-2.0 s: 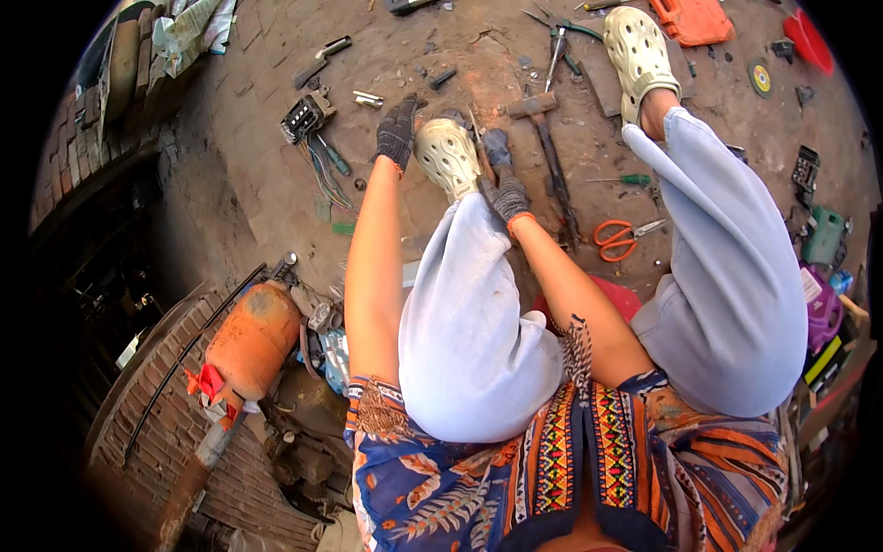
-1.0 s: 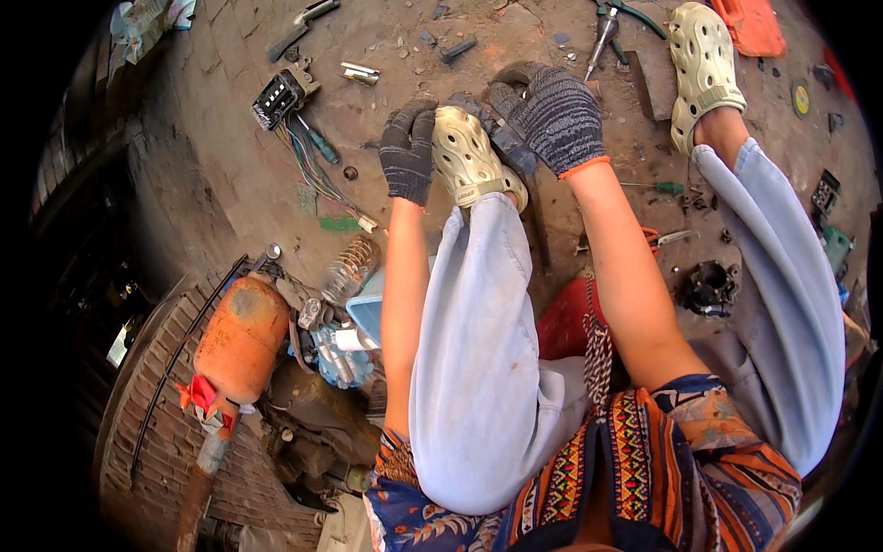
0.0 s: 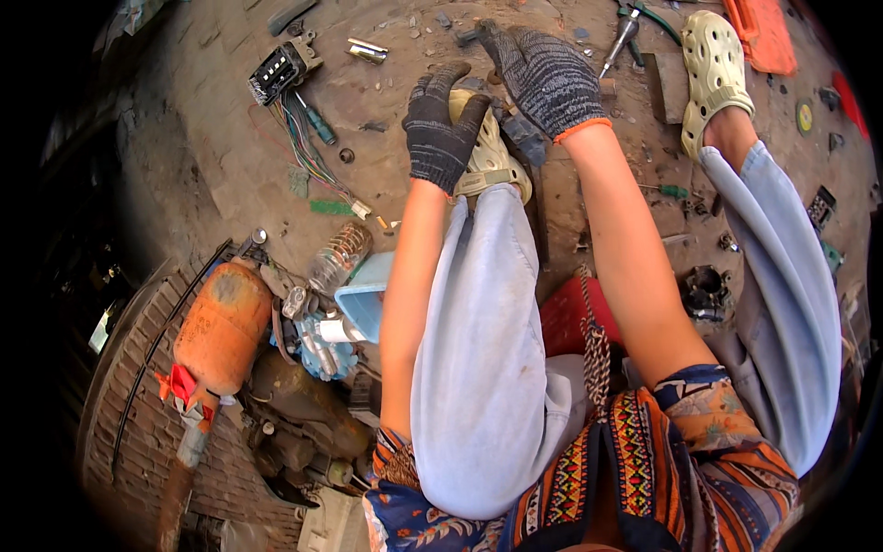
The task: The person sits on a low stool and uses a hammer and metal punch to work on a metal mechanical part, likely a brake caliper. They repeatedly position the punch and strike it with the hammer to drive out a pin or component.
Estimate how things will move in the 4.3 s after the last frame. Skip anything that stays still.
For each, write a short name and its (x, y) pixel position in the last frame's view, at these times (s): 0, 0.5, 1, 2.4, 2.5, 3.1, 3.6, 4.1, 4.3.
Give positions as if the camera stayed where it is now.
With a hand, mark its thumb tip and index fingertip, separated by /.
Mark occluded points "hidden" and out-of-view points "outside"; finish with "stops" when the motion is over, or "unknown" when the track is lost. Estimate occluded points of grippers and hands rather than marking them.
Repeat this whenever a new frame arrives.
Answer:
rusty hammer with dark handle: (570, 130) (570, 130) (588, 130) (553, 96) (573, 76) (609, 77) (619, 140) (596, 187) (593, 187)
metal punch with brown handle: hidden (436, 59) (440, 53) (489, 47) (510, 54) (497, 60) (421, 68) (433, 64) (437, 59)
left hand: (478, 95)/(464, 73) (470, 67)/(463, 61) (472, 61)/(461, 59) (497, 59)/(487, 62) (503, 61)/(490, 65) (501, 59)/(487, 62) (452, 58)/(453, 69) (466, 62)/(459, 66) (465, 59)/(457, 62)
right hand: (509, 62)/(508, 39) (586, 123)/(604, 119) (582, 166)/(604, 163) (587, 171)/(587, 176) (597, 159)/(589, 174) (608, 213)/(613, 195) (606, 232)/(609, 219) (598, 241)/(601, 214) (596, 241)/(596, 214)

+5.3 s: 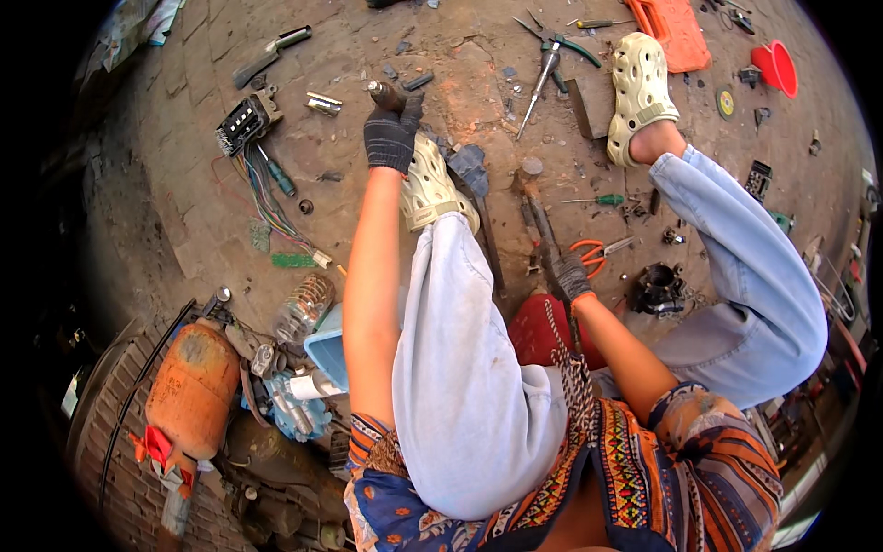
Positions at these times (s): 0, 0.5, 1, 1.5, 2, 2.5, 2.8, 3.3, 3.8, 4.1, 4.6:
rusty hammer with dark handle: (541, 215) (569, 81) (543, 28) (614, 22) (576, 80) (528, 99) (557, 15) (594, 47) (609, 54) (506, 77) (514, 59)
metal punch with brown handle: (389, 98) (422, 89) (437, 94) (434, 94) (435, 95) (443, 91) (433, 96) (440, 91) (435, 96) (441, 96) (440, 92)
left hand: (420, 99)/(413, 109) (437, 101)/(420, 107) (447, 100)/(429, 102) (444, 105)/(425, 102) (447, 102)/(429, 101) (453, 101)/(432, 102) (446, 108)/(427, 107) (449, 105)/(431, 107) stops
right hand: (543, 252)/(546, 255) (583, 177)/(567, 207) (551, 161)/(544, 144) (570, 147)/(559, 143) (550, 164)/(548, 164) (542, 177)/(547, 170) (553, 150)/(549, 153) (558, 166)/(551, 176) (555, 184)/(547, 192) (530, 172)/(527, 156) (542, 171)/(544, 164)

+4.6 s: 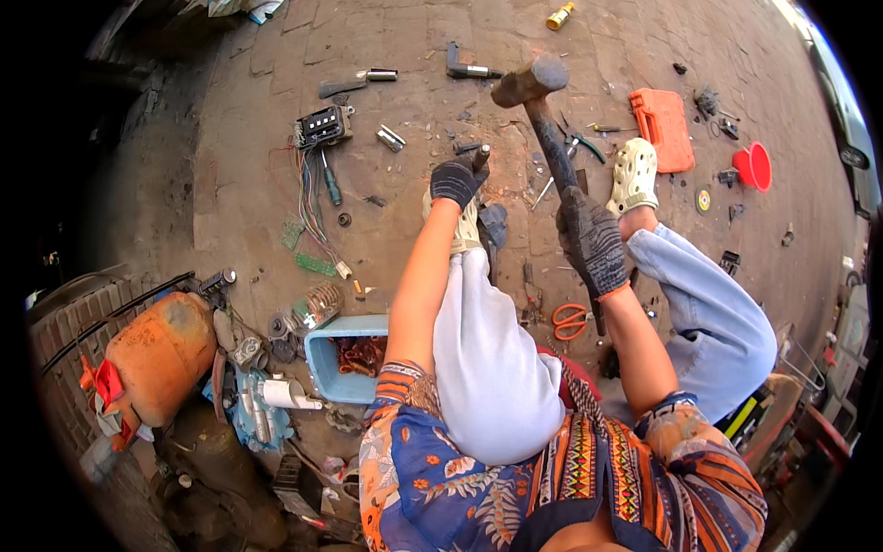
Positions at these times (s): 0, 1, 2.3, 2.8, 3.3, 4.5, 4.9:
rusty hammer with dark handle: (550, 141) (558, 132) (569, 239) (536, 257) (526, 235) stops
metal punch with brown handle: (480, 159) (473, 158) (448, 149) (410, 154) (413, 151) (383, 178) (364, 204)
dark gray metal mechanical part: (493, 222) (493, 222) (493, 222) (493, 222) (493, 222) (450, 191) (438, 234)
left hand: (485, 171)/(471, 166) (481, 172)/(469, 165) (466, 158)/(457, 157) (441, 153)/(441, 147) (437, 154)/(436, 149) (404, 181)/(404, 175) (394, 219)/(388, 207)
right hand: (557, 221)/(558, 219) (562, 219)/(562, 214) (549, 274)/(545, 280) (503, 293)/(515, 301) (506, 288)/(524, 276) (480, 217)/(491, 182) (466, 262)/(473, 205)

